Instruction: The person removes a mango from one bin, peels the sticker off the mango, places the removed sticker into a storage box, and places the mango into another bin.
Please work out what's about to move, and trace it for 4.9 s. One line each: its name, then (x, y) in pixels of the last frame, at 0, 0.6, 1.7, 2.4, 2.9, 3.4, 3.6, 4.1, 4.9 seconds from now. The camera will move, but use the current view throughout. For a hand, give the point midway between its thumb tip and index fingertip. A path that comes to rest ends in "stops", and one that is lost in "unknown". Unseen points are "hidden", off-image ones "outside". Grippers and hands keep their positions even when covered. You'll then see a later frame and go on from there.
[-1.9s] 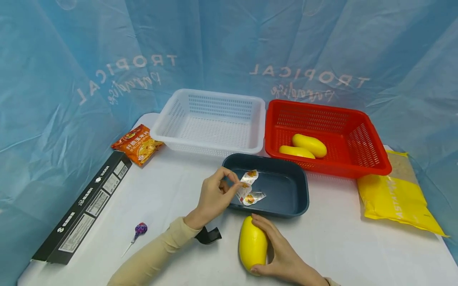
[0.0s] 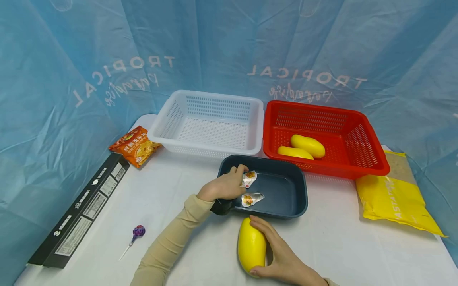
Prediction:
left hand: (242, 179) (244, 179) (264, 162) (273, 154) (273, 147) stops

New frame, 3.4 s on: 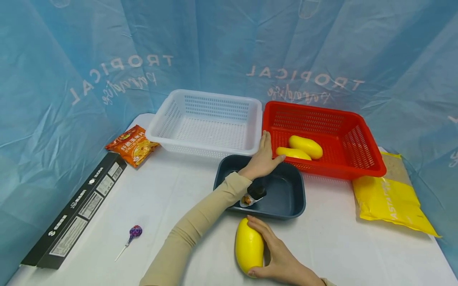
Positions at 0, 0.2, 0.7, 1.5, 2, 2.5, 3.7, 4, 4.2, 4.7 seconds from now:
yellow mango: (250, 246) (250, 246) (250, 246) (250, 249) (255, 243) (278, 213) (307, 169) (308, 159) (308, 153) (308, 140)
right hand: (241, 243) (241, 243) (240, 243) (241, 245) (248, 238) (272, 210) (303, 164) (304, 153) (305, 146) (305, 133)

